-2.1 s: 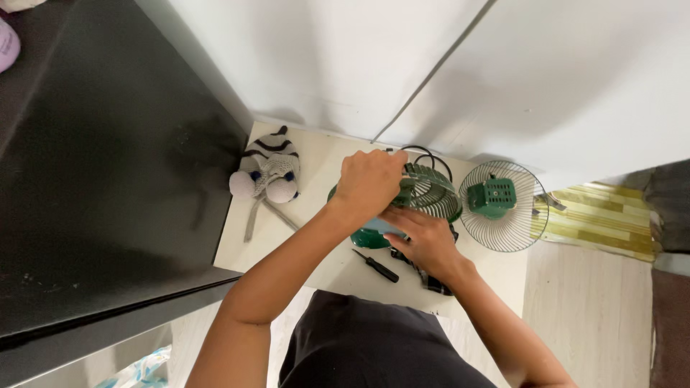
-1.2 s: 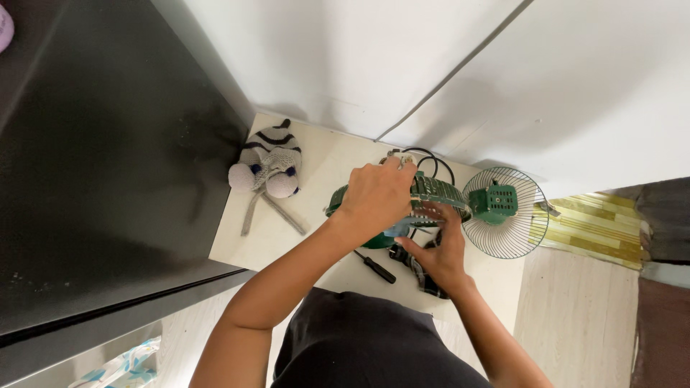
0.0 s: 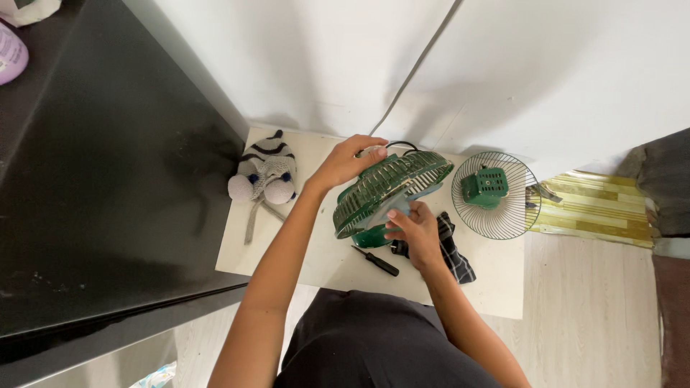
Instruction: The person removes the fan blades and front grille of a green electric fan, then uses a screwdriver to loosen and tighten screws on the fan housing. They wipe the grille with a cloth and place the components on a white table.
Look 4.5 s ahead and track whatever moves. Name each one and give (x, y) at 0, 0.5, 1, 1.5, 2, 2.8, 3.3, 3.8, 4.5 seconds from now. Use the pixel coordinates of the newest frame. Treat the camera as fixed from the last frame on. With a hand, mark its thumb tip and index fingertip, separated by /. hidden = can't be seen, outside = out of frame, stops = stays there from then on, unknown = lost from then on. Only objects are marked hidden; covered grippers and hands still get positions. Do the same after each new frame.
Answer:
green electric fan: (386, 188) (387, 186) (389, 181) (385, 181) (403, 181) stops
left hand: (387, 150)/(387, 140) (386, 159)/(382, 144) (393, 154)/(391, 130) (386, 227)/(393, 206) (392, 190)/(400, 155) (383, 186)/(397, 160) (385, 190)/(397, 164) (380, 186)/(392, 159) (376, 182)/(397, 156)
right hand: (391, 210)/(399, 202) (391, 211)/(418, 201) (406, 198)/(380, 212) (406, 199)/(391, 207) (410, 200)/(386, 208) (413, 198)/(390, 212) (417, 197)/(394, 217) (405, 225)/(411, 203) (418, 232)/(400, 218)

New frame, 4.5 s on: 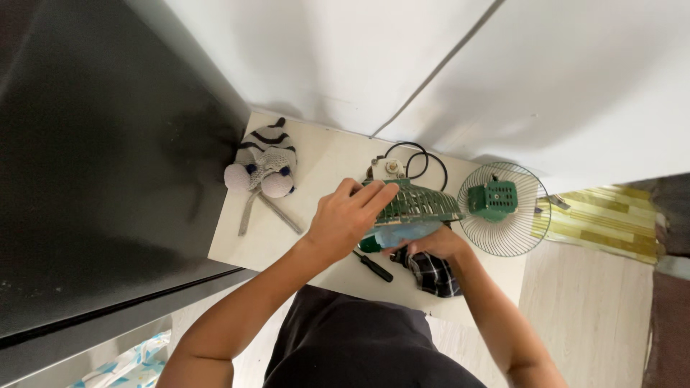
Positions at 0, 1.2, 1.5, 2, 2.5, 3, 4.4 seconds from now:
green electric fan: (401, 204) (401, 206) (404, 204) (402, 204) (401, 211) (404, 209) (407, 219)
light blue fan blade: (395, 234) (390, 237) (386, 238) (379, 242) (429, 251) (422, 250) (393, 248)
left hand: (369, 207)/(394, 184) (373, 204)/(390, 183) (376, 208)/(389, 184) (375, 205)/(389, 184) (383, 211)/(397, 190) (385, 216)/(401, 193) (387, 221)/(402, 207)
right hand: (412, 253)/(394, 233) (398, 253)/(399, 228) (390, 239)/(388, 231) (388, 249)/(379, 225) (390, 249)/(376, 238) (389, 255)/(379, 250) (388, 283)/(385, 243)

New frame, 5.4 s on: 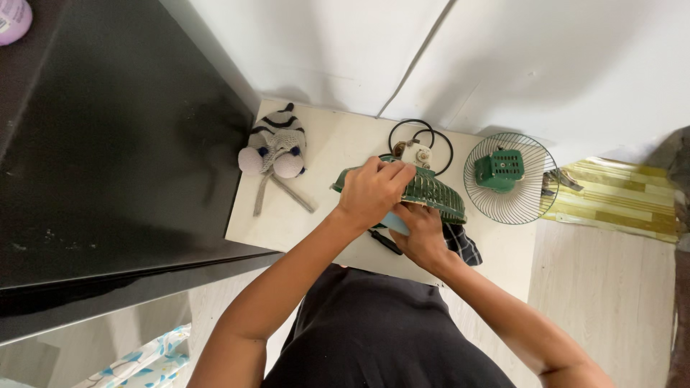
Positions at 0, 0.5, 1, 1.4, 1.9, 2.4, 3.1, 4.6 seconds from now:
green electric fan: (410, 190) (408, 192) (408, 192) (406, 193) (412, 193) (412, 199) (410, 191) (411, 173)
light blue fan blade: (395, 221) (388, 223) (395, 219) (392, 219) (401, 225) (402, 226) (415, 211) (410, 201)
left hand: (400, 183)/(409, 170) (396, 180)/(404, 170) (391, 182)/(401, 173) (391, 181)/(401, 172) (399, 186)/(408, 175) (399, 190)/(407, 181) (384, 213)/(402, 165) (375, 182)/(394, 148)
right hand: (393, 232)/(390, 209) (394, 233)/(386, 208) (388, 235)/(388, 203) (387, 234)/(392, 204) (389, 230)/(396, 209) (391, 228)/(409, 213) (414, 225)/(441, 198) (432, 206)/(422, 211)

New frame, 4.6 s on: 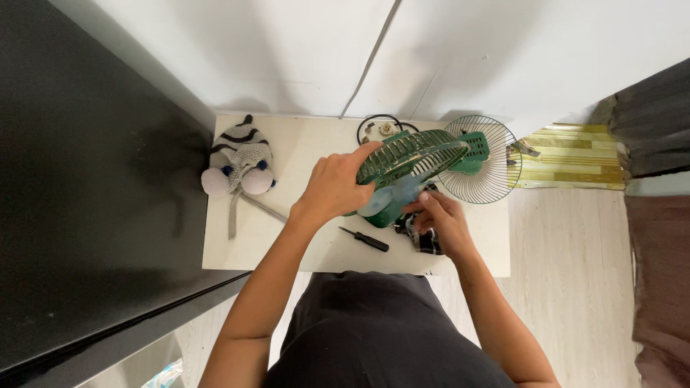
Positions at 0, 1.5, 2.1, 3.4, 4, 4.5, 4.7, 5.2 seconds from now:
green electric fan: (399, 167) (401, 160) (401, 160) (386, 152) (388, 153) (389, 158) stops
light blue fan blade: (399, 194) (410, 172) (390, 190) (377, 181) (379, 182) (381, 188) (384, 190) (376, 193)
left hand: (366, 183)/(379, 146) (401, 178)/(401, 157) (386, 190)/(387, 173) (373, 150)/(378, 125) (376, 145)/(378, 131) stops
right hand: (422, 195)/(412, 202) (420, 188)/(415, 160) (416, 205)/(375, 177) (395, 199)/(368, 170) (385, 208)/(365, 177) (389, 204)/(364, 179) (386, 203)/(366, 177) (382, 205)/(365, 177)

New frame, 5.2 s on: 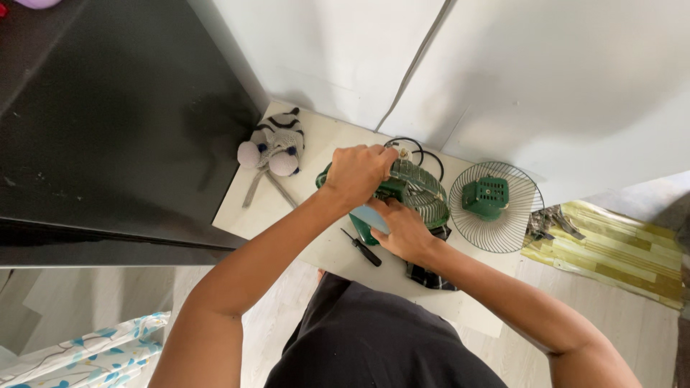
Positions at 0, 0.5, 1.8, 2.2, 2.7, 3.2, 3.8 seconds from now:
green electric fan: (390, 189) (389, 189) (390, 196) (389, 194) (385, 202) (370, 188) (370, 188)
light blue fan blade: (370, 217) (369, 217) (374, 222) (379, 220) (368, 274) (347, 256) (289, 211)
left hand: (384, 171)/(386, 162) (381, 169)/(386, 160) (382, 178)/(388, 173) (381, 180)/(385, 172) (389, 175)/(396, 163) (337, 191)/(328, 142) (271, 200)/(270, 193)
right hand: (373, 230)/(364, 198) (369, 230)/(365, 198) (365, 237)/(364, 208) (375, 236)/(375, 213) (375, 294)/(362, 261) (343, 267)/(360, 241) (381, 253)/(381, 257)

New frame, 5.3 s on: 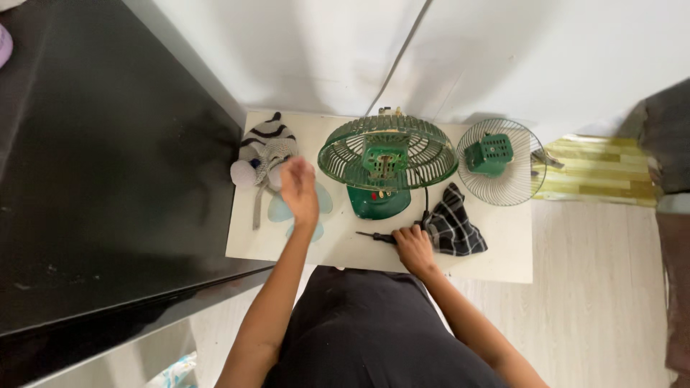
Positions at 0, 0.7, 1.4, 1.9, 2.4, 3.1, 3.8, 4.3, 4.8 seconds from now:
black screwdriver: (383, 237) (417, 215) (411, 195) (412, 185) (410, 185) (408, 172) (406, 194) (411, 183) hidden
left hand: (310, 166)/(304, 159) (411, 179)/(423, 178) (403, 174)/(400, 166) (383, 147)/(363, 123) (374, 145)/(370, 132) (384, 138)/(412, 113) (380, 144)/(414, 119) (385, 141)/(411, 115) (383, 138)/(409, 115)
right hand: (395, 246)/(393, 232) (424, 223)/(413, 214) (411, 211)/(412, 182) (411, 192)/(413, 169) (411, 196)/(412, 170) (406, 189)/(412, 168) (414, 173)/(397, 173) (406, 163)/(408, 181) (416, 174)/(421, 170)

